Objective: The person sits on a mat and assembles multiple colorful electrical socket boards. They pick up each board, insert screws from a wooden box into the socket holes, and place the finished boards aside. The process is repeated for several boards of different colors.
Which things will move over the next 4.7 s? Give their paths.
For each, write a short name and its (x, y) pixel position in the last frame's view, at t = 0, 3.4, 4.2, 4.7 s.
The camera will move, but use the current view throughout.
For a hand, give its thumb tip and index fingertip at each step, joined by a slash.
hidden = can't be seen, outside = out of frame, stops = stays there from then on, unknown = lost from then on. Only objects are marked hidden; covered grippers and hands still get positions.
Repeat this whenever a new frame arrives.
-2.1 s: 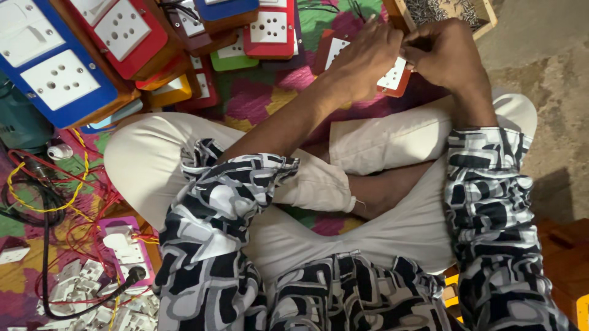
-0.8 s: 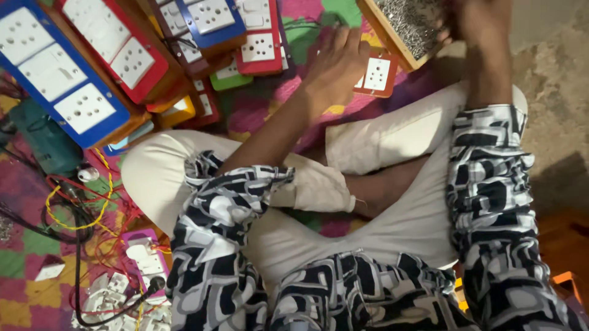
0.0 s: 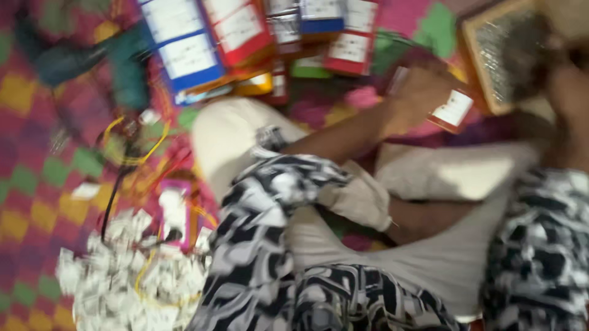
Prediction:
reddish-brown socket board: (431, 97) outside stops
lime green socket board: hidden (504, 16) (414, 102) (413, 108)
left hand: (420, 106)/(445, 87) (461, 19)/outside (417, 104)/(442, 49) (425, 116)/(439, 59)
right hand: (558, 42)/(543, 53) (477, 81)/(482, 73) (501, 66)/(506, 62) (494, 68)/(490, 72)

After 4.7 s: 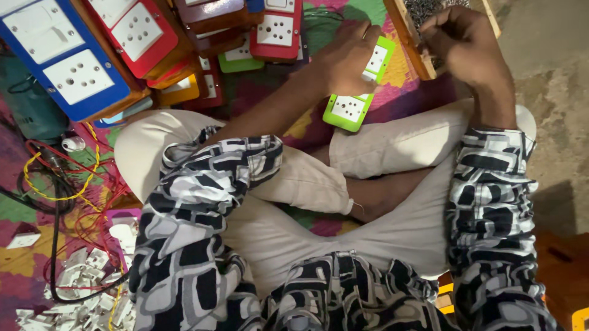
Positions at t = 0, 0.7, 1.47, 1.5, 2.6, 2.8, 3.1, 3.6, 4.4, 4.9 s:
lime green socket board: (360, 82) (365, 84) (366, 86) (366, 85) (353, 81) (355, 80) (356, 80) (354, 81) (362, 51) (365, 54)
left hand: (373, 88)/(376, 27) (380, 93)/(380, 26) (371, 91)/(383, 32) (371, 91)/(383, 32) (376, 76)/(375, 63) (370, 80)/(375, 64) (376, 76)/(376, 63) (379, 71)/(383, 50) (383, 51)/outside (372, 51)/(356, 2)
right hand: (429, 30)/(427, 34) (391, 64)/(394, 57) (389, 94)/(385, 84) (390, 94)/(386, 85) (440, 36)/(443, 29) (438, 34)/(440, 33) (436, 36)/(439, 27) (427, 48)/(427, 33) (439, 27)/(440, 13) (416, 49)/(411, 45)

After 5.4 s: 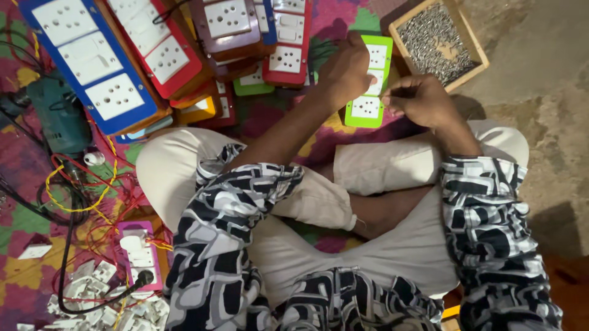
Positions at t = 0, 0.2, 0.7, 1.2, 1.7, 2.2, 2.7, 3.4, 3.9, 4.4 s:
lime green socket board: (370, 82) (370, 81) (373, 81) (370, 81) (370, 82) (381, 79) (391, 81) stops
left hand: (374, 80)/(354, 39) (376, 80)/(355, 37) (378, 79)/(358, 39) (352, 121)/(349, 108) (342, 137)/(342, 127) (357, 128)/(359, 124) (380, 127)/(378, 123) (376, 124)/(373, 111) (373, 125)/(369, 114) (374, 128)/(362, 116)
right hand: (388, 100)/(386, 96) (390, 100)/(390, 97) (385, 106)/(391, 104) (383, 104)/(387, 103) (385, 111)/(393, 102) (423, 79)/(423, 78) (445, 74)/(447, 69) (382, 112)/(379, 109) (385, 119)/(377, 112) (382, 136)/(371, 123)

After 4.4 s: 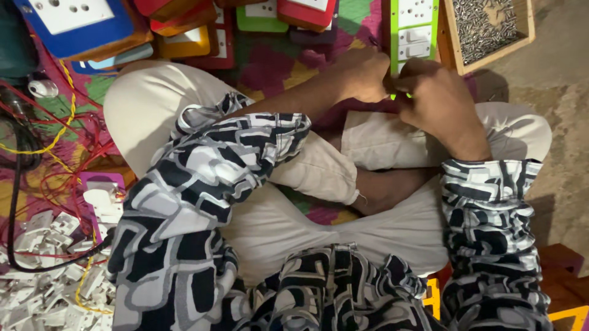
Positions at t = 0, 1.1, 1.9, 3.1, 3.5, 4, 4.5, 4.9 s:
lime green socket board: (414, 42) (406, 45) (403, 42) (403, 35) (407, 30) (409, 39) stops
left hand: (385, 94)/(373, 79) (390, 82)/(383, 75) (381, 75)/(379, 74) (389, 73)/(392, 57) (386, 64)/(385, 56) (381, 84)/(388, 69) (381, 84)/(387, 72) (381, 78)/(384, 70)
right hand: (395, 105)/(387, 89) (505, 44)/(505, 34) (497, 36)/(496, 34) (433, 18)/(435, 16) (445, 16)/(447, 21) (435, 21)/(433, 17) (395, 12)/(397, 1) (394, 18)/(393, 6)

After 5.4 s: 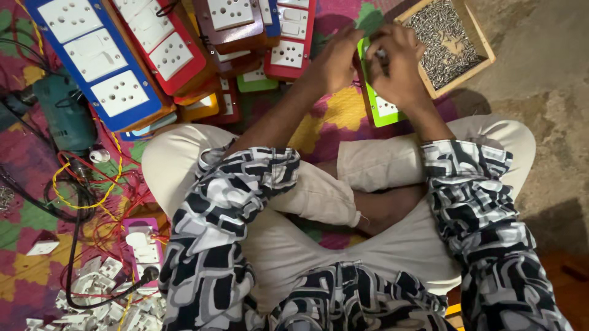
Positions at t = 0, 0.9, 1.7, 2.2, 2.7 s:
left hand: (355, 68)/(363, 36) (360, 71)/(371, 35) (367, 72)/(371, 34) (364, 67)/(359, 58) (359, 60)/(357, 50)
right hand: (375, 60)/(372, 56) (375, 66)/(374, 60) (372, 83)/(367, 67) (461, 20)/(462, 15) (460, 35)/(459, 26)

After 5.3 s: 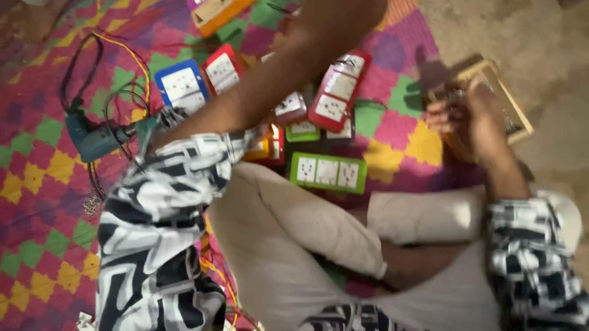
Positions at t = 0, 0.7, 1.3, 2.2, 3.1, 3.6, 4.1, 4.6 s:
left hand: (365, 31)/(358, 15) (420, 168)/(396, 119) (426, 161)/(393, 117) (429, 142)/(417, 98) (426, 145)/(420, 100) (433, 122)/(429, 115) (431, 152)/(414, 112) (426, 182)/(386, 134)
right hand: (470, 85)/(440, 94) (421, 134)/(428, 119) (470, 124)/(470, 115) (432, 125)/(434, 121) (428, 144)/(433, 137) (511, 107)/(512, 106) (488, 129)/(488, 126) (451, 148)/(447, 146)

